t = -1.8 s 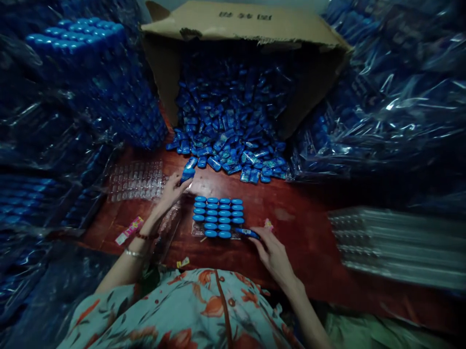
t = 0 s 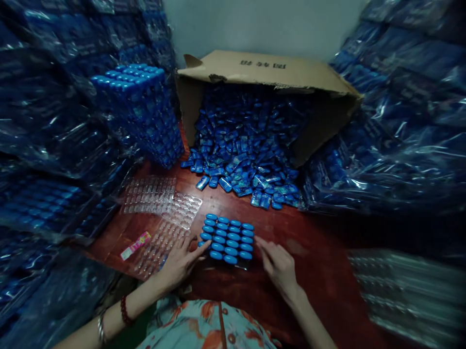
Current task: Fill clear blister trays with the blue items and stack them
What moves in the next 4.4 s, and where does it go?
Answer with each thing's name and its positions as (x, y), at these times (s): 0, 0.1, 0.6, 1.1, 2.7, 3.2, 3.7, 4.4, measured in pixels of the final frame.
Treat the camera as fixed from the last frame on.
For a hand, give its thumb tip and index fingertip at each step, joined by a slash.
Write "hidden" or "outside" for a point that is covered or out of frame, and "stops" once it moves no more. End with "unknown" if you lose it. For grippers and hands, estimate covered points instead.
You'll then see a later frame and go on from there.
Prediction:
clear blister tray packed with blue items: (228, 241) (228, 241) (228, 241) (228, 241) (226, 230) (193, 180) (110, 54) (107, 50)
small blue item: (203, 182) (203, 182) (202, 182) (184, 246) hidden hidden hidden hidden
small blue item: (256, 198) (256, 198) (256, 213) (258, 273) hidden hidden hidden hidden
left hand: (197, 256)/(209, 243) (201, 251)/(211, 238) (207, 187)/(207, 178) (183, 248)/(181, 242) (206, 215)/(202, 206) unknown
right hand: (261, 246)/(253, 236) (267, 224)/(261, 216) (254, 214)/(258, 205) (261, 277)/(260, 269) unknown

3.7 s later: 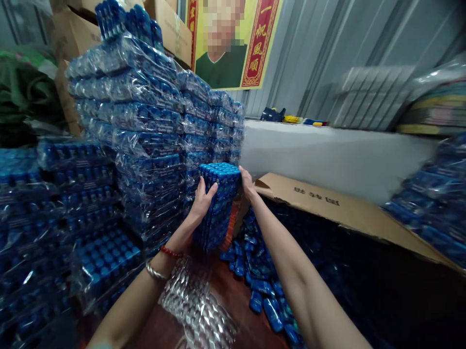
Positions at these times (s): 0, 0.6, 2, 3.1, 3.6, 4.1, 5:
clear blister tray: (213, 333) (213, 333) (213, 333) (213, 333) (211, 322) (211, 312) outside
right hand: (241, 162)/(237, 165) (239, 185)/(246, 183) outside outside outside outside outside

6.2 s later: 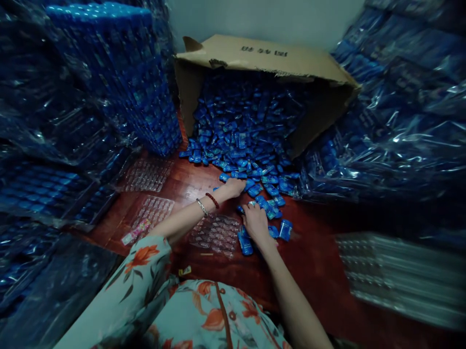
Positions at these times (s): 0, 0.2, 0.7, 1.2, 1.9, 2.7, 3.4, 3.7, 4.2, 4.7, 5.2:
small blue item: hidden (233, 183) (197, 207) (199, 208) (212, 209) stops
small blue item: (244, 208) (249, 208) (234, 212) (223, 215) stops
small blue item: hidden hidden (220, 189) (220, 189) (220, 189) (220, 189) (201, 221) (206, 222) (208, 216) (211, 207) (211, 207)
small blue item: hidden hidden hidden hidden (256, 210) (255, 207) (226, 225) (223, 224) (223, 217) (222, 210) (222, 210)
small blue item: hidden hidden hidden hidden hidden hidden hidden hidden (250, 227) (247, 226) (265, 223)
right hand: (244, 214)/(242, 208) (246, 212)/(247, 200) (236, 213)/(240, 206) (233, 220)/(225, 212) (232, 222)/(221, 213) (252, 211)/(255, 211) (232, 234)/(227, 226) (231, 234)/(221, 225) (228, 231)/(220, 223) (248, 226)/(244, 216) (264, 226)/(265, 222)

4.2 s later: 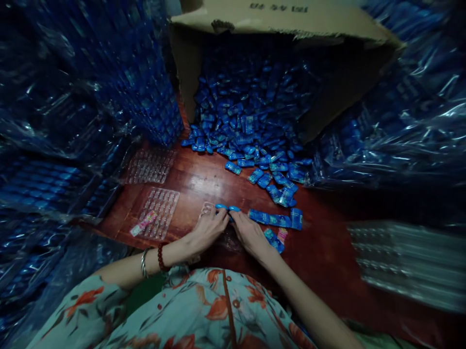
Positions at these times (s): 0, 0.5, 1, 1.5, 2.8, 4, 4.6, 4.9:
small blue item: (258, 216) (256, 216) (275, 212) (228, 225) (228, 208) stops
small blue item: hidden (256, 235) hidden hidden (217, 208) (218, 204) stops
small blue item: hidden hidden hidden (283, 223) (283, 223) (240, 215) (230, 215) (228, 212)
small blue item: hidden hidden hidden (276, 239) (276, 239) (242, 235) (211, 224) (215, 212)
left hand: (217, 220)/(224, 215) (220, 227)/(228, 219) (261, 240)/(262, 235) (254, 271)/(264, 271) (215, 216)/(222, 207) (234, 247)/(242, 243) (207, 230)/(210, 222) (209, 215)/(213, 208)
right hand: (235, 221)/(227, 214) (256, 216)/(252, 206) (274, 215)/(274, 211) (234, 226)/(233, 221) (240, 215)/(233, 206) (246, 219)/(240, 213) (236, 220)/(231, 213) (234, 217)/(228, 213)

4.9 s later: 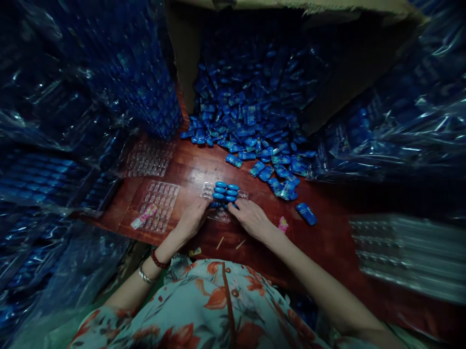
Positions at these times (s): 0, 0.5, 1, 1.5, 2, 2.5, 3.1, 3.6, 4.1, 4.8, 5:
small blue item: (306, 214) (306, 214) (306, 214) (306, 214) (306, 214) (306, 214) (306, 214) (313, 223) (237, 221) (228, 217) (230, 214)
small blue item: hidden hidden (280, 187) (271, 204) (221, 218) (217, 209) stops
small blue item: hidden hidden (293, 192) (285, 208) (249, 223) (229, 211) stops
small blue item: hidden hidden hidden hidden (292, 210) (292, 210) (292, 210) (283, 211) (211, 221) (218, 217) (218, 213)
left hand: (209, 208)/(213, 201) (217, 209)/(225, 206) (223, 209)/(234, 200) (270, 201)/(271, 194) (216, 221)/(222, 213) (212, 216)/(222, 211) (263, 225)/(274, 220) (279, 218)/(282, 214) (206, 224)/(212, 217) (211, 224)/(224, 218) (213, 223)/(223, 212)
right hand: (235, 210)/(228, 206) (227, 208)/(225, 208) (259, 200)/(258, 189) (285, 213)/(282, 200) (257, 225)/(252, 218) (229, 216)/(223, 212) (317, 211)/(322, 203) (306, 219)/(308, 213) (239, 224)/(238, 213) (230, 223)/(222, 217) (232, 223)/(227, 217)

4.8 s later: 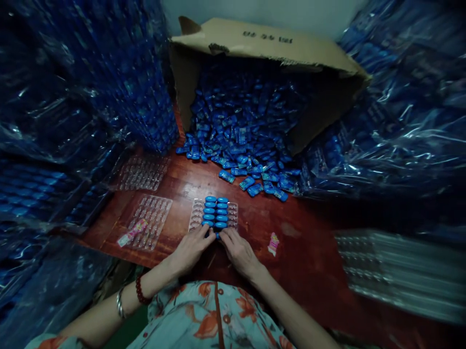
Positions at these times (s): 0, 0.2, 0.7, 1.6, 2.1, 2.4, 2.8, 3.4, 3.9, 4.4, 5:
small blue item: (226, 176) (226, 176) (226, 176) (192, 199) (199, 200) (205, 202) (212, 204) (223, 207) stops
small blue item: (247, 183) (247, 183) (247, 183) (244, 191) (236, 204) (247, 210) (260, 219) stops
small blue item: (255, 190) (255, 190) (253, 190) (246, 211) (246, 211) (246, 211) (246, 211) (272, 215) (273, 217) (262, 227) (256, 225)
small blue item: hidden hidden hidden hidden hidden hidden hidden (232, 171) (214, 180) (213, 213) (221, 214)
left hand: (203, 241)/(216, 235) (205, 240)/(215, 228) (225, 179)/(228, 170) (189, 200)/(192, 197) (195, 200)/(198, 201) (199, 200)/(204, 202) (202, 203)/(210, 204) (236, 180)/(236, 175) (217, 184)/(216, 181) (206, 217)/(208, 212) (217, 222)/(227, 218)
right hand: (222, 239)/(214, 233) (224, 239)/(219, 233) (253, 185)/(249, 174) (248, 196)/(245, 187) (242, 207)/(236, 201) (237, 205)/(231, 205) (248, 211)/(241, 202) (277, 217)/(268, 206) (272, 223)/(268, 215) (268, 233)/(265, 226) (266, 233)/(250, 222)

